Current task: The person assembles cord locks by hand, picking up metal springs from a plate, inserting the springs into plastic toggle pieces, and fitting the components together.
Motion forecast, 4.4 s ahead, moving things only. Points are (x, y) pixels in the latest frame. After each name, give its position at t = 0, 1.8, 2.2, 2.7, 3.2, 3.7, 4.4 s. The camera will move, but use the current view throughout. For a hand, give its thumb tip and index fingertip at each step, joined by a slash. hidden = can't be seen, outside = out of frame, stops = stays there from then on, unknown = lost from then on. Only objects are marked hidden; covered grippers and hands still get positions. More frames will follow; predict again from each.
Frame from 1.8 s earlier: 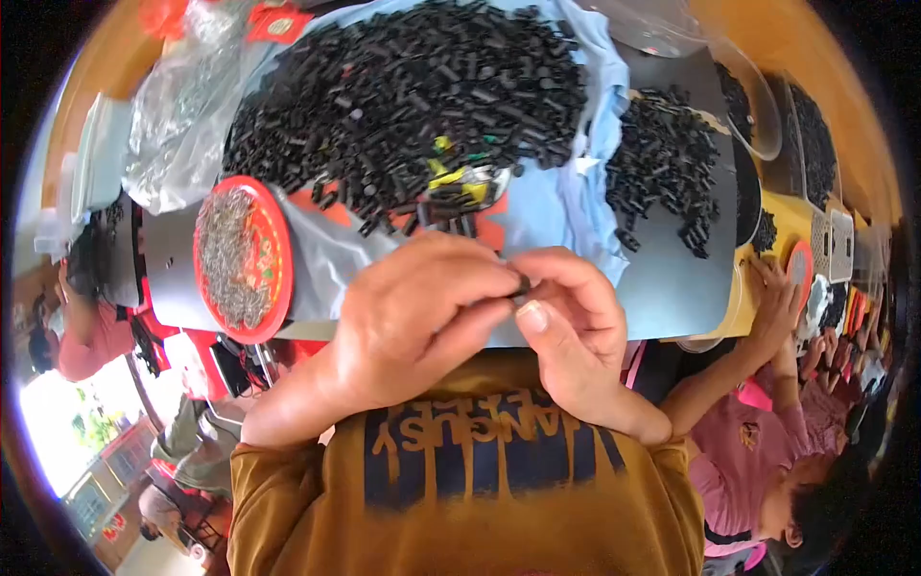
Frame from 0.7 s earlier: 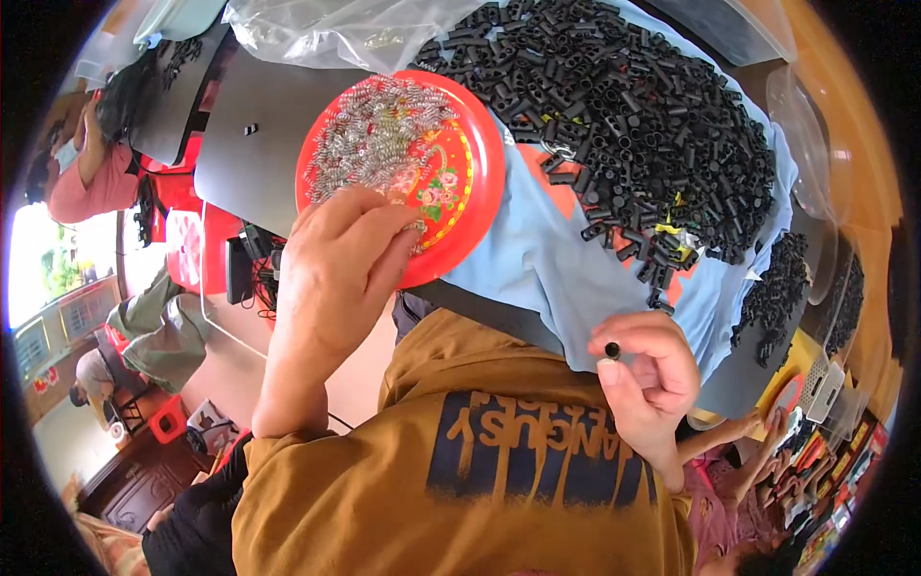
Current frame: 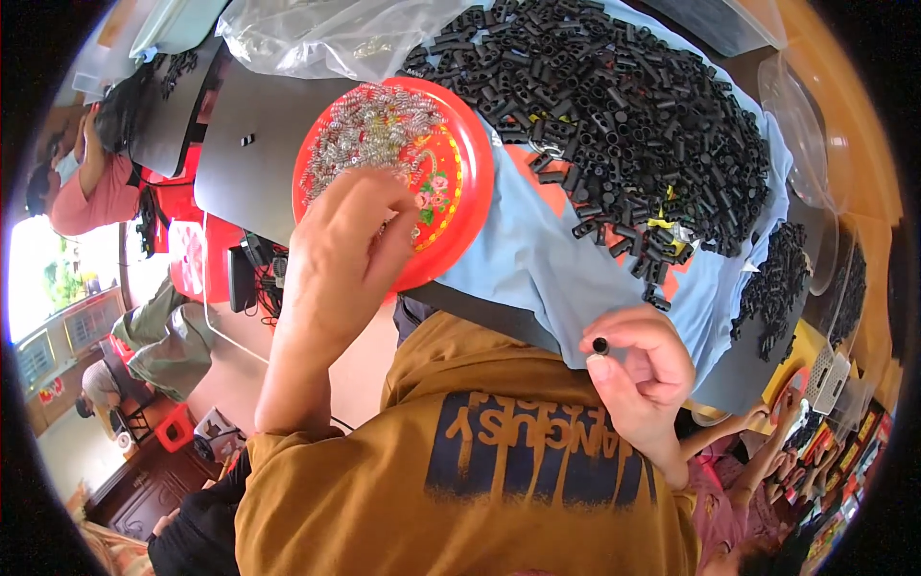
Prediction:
black plastic toggle plunger: (600, 346) (672, 367) (665, 388) (666, 385) (682, 366) (677, 361) hidden
small metal spring: hidden (671, 366) (664, 388) (666, 384) (682, 366) hidden hidden
black plastic toggle barrel: hidden hidden hidden hidden (729, 323) (694, 360) hidden
left hand: (402, 219)/(403, 204) (719, 321)/(740, 318) (723, 305)/(740, 309) (721, 312)/(740, 309) (714, 321)/(737, 315) (677, 360)/(703, 347) (661, 400)/(694, 382)
right hand: (588, 359)/(604, 335) (663, 380)/(681, 369) (653, 395)/(679, 382) (653, 393)/(680, 381) (669, 376)/(692, 361) (663, 362)/(686, 358) (659, 402)/(666, 388)

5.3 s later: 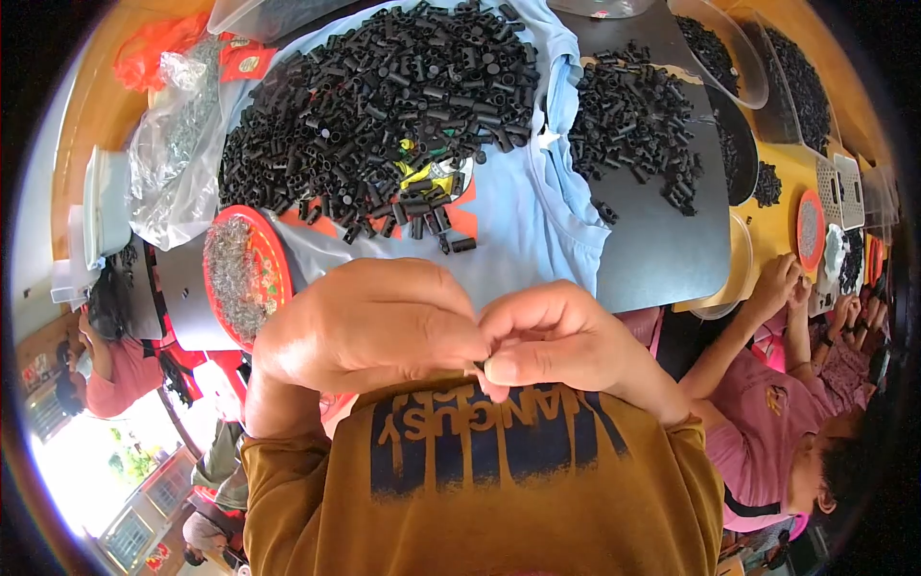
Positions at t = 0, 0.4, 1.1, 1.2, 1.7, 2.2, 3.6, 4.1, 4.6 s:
left hand: (467, 375)/(473, 348) (462, 395)/(478, 365) (468, 341)/(490, 293) (470, 335)/(488, 289) (476, 356)/(494, 299) (488, 325)/(487, 255) outside (486, 85)/(502, 52) (523, 251)/(545, 228)
right hand: (495, 368)/(470, 367) (499, 380)/(471, 384) (490, 346)/(485, 331) (487, 344)/(485, 326) (493, 343)/(473, 327) (488, 334)/(474, 319) (589, 258)/(604, 224) (577, 258)/(580, 235) (617, 269)/(626, 235)

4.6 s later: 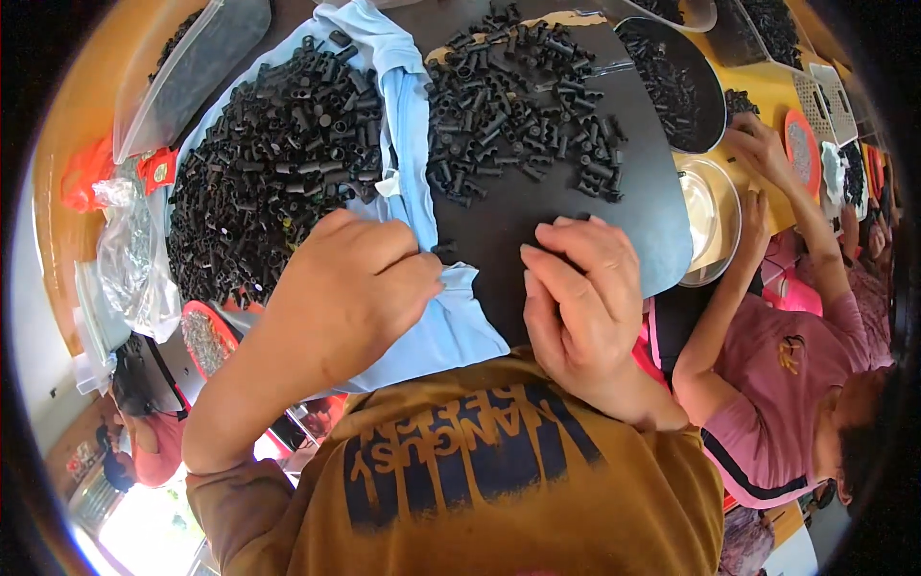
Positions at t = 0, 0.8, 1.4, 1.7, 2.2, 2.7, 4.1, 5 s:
black plastic toggle plunger: hidden hidden hidden hidden hidden hidden (468, 132) (342, 363)
left hand: (421, 296)/(431, 271) (459, 173)/(478, 137) (480, 132)/(470, 123) (490, 130)/(486, 116) (469, 132)/(475, 115) (433, 113)/(447, 93) (448, 149)/(447, 124) (335, 387)/(326, 375)
right hand: (539, 285)/(530, 252) (543, 286)/(529, 265) (518, 302)/(520, 270) (519, 301)/(520, 272) (517, 300)/(518, 274) (530, 292)/(518, 270) (532, 287)/(522, 270) (379, 367)/(342, 354)

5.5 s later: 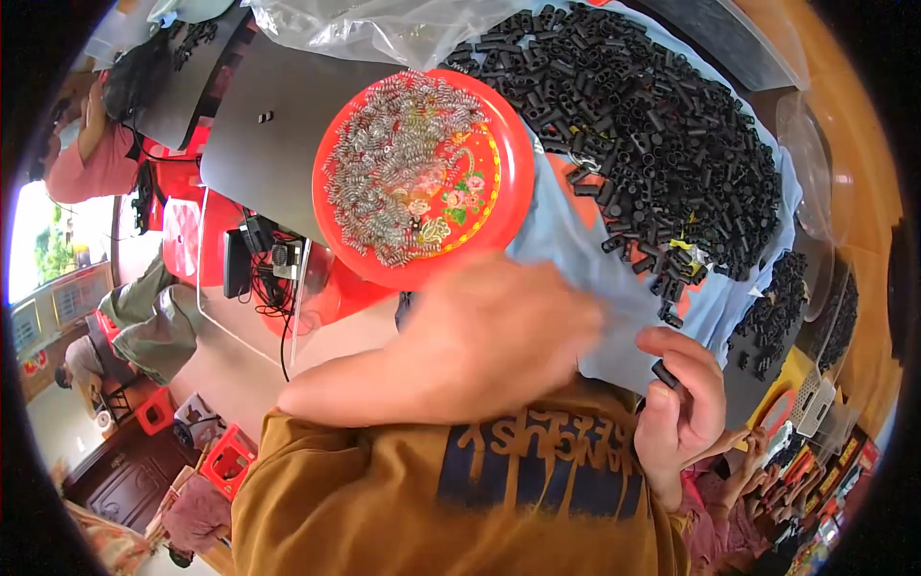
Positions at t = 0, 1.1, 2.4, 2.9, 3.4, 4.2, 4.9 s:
black plastic toggle plunger: (665, 374) (637, 373) (609, 328) (623, 337) (683, 387) (670, 387) (675, 383)
small metal spring: hidden hidden (594, 315) (619, 333) (683, 387) (670, 387) (675, 382)
left hand: (567, 331)/(575, 319) (424, 196)/(427, 180) (576, 313)/(582, 303) (602, 336)/(613, 325) (628, 342)/(639, 327) (638, 291)/(664, 278) (671, 288)/(679, 274)
right hand: (637, 378)/(657, 353) (607, 380)/(632, 353) (593, 332)/(620, 302) (607, 347)/(639, 319) (658, 388)/(683, 365) stops

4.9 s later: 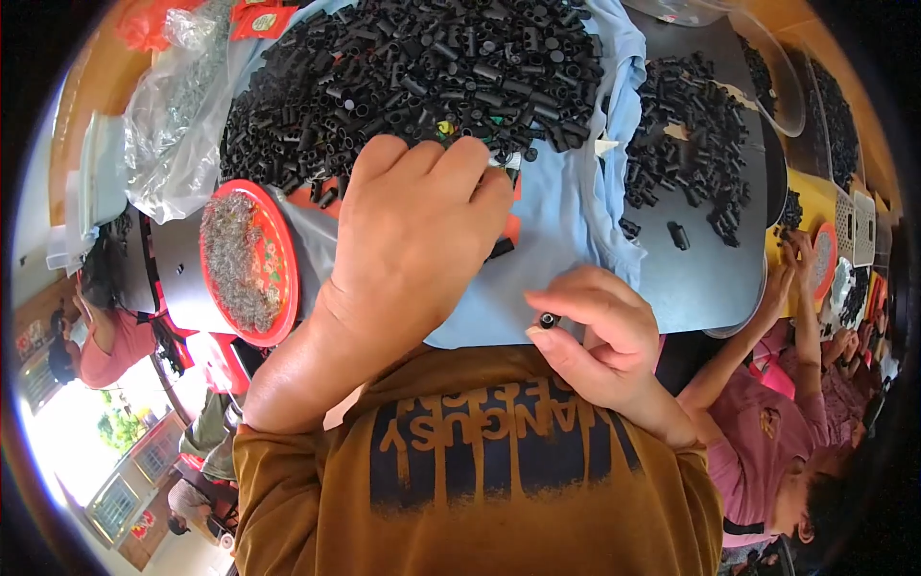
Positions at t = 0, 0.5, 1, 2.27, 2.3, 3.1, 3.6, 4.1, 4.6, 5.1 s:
black plastic toggle plunger: (548, 320) (569, 298) (551, 302) (526, 305) (526, 306) (527, 316) (507, 329) (506, 321) (512, 322) hidden
small metal spring: (547, 320) (568, 297) hidden hidden hidden hidden hidden hidden hidden hidden
black plastic toggle barrel: hidden hidden (538, 294) (520, 288) (520, 289) (528, 309) (507, 326) (506, 318) (512, 322) hidden
left hand: (486, 215)/(483, 194) (466, 205)/(479, 180) (523, 302)/(541, 273) (508, 303)/(522, 274) (507, 302)/(523, 270) (489, 324)/(534, 280) (491, 333)/(513, 273) (498, 328)/(510, 263) (504, 327)/(517, 268) outside
right hand: (532, 332)/(530, 298) (546, 321)/(543, 278) (534, 328)/(528, 283) (533, 323)/(504, 303) (533, 325)/(504, 305) (539, 315)/(499, 318) (514, 333)/(476, 325) (522, 321)/(483, 320) (539, 319)/(493, 336) (521, 344)/(502, 325)

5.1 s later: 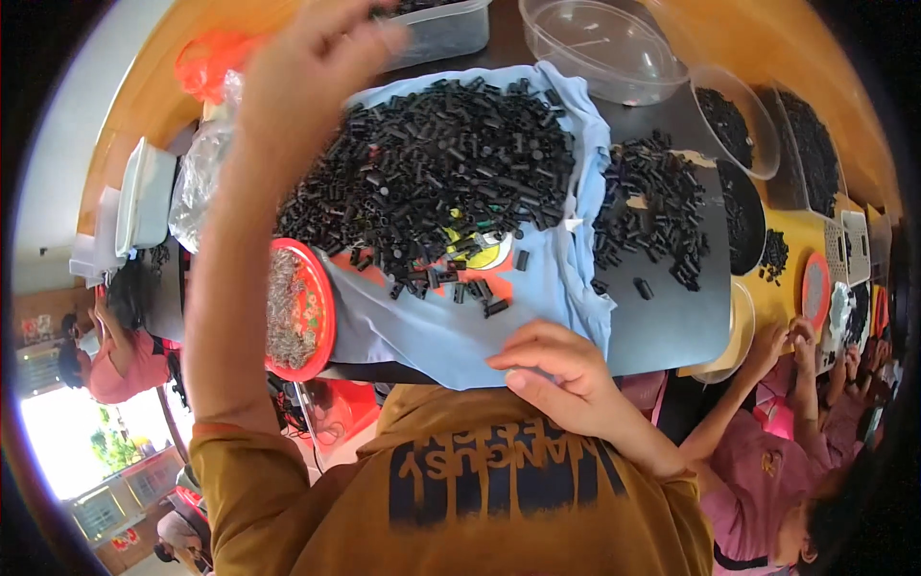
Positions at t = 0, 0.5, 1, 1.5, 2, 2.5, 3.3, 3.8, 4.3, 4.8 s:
black plastic toggle plunger: hidden hidden hidden hidden hidden hidden (497, 348) (562, 383) (509, 387) (497, 358)
left hand: (385, 60)/(373, 25) (582, 213)/(603, 189) (613, 270)/(637, 258) (656, 263)/(694, 249) (638, 257)/(664, 244) (653, 268)/(670, 256) (485, 356)/(497, 334) (540, 391)/(549, 369) (491, 399)/(493, 377) (321, 334)/(312, 319)
right hand: (509, 381)/(494, 366) (499, 390)/(488, 380) (503, 413)/(499, 403) (496, 409)/(484, 402) (498, 408)/(484, 404) (498, 405)/(484, 398) (562, 397)/(563, 375) (602, 404)/(621, 360) (503, 400)/(498, 362) (492, 376)/(486, 349)

